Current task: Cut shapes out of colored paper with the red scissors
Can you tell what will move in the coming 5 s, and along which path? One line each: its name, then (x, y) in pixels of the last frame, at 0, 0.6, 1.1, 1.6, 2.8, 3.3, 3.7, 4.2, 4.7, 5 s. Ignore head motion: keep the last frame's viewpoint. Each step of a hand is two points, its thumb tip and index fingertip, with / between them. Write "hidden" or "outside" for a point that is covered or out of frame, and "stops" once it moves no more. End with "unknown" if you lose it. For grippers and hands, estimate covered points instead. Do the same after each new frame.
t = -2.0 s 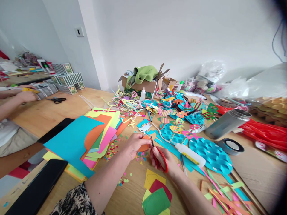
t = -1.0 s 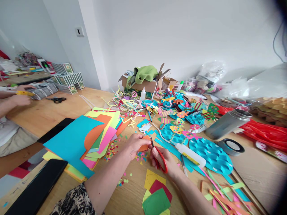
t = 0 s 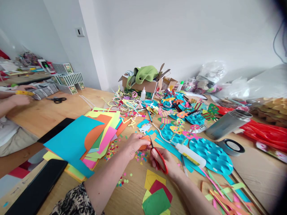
small orange paper cutout: (145, 143) (145, 143) (145, 142) (147, 137) (146, 135) stops
right hand: (150, 149)/(152, 162) (150, 149)/(152, 161) (150, 151)/(151, 162) (154, 145)/(154, 159) (150, 146)/(152, 159) stops

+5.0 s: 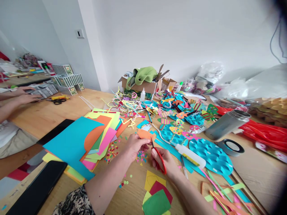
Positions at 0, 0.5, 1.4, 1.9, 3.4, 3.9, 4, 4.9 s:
small orange paper cutout: (146, 135) (146, 135) (146, 135) (146, 135) (148, 143) (147, 145) stops

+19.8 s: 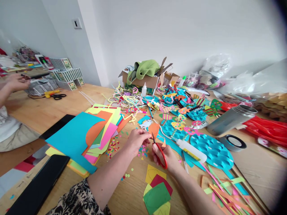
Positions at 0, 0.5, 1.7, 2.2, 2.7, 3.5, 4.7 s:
small orange paper cutout: (154, 130) (154, 130) (149, 131) (148, 133) stops
left hand: (152, 135)/(150, 138) (153, 135)/(150, 137) (152, 133)/(149, 131) stops

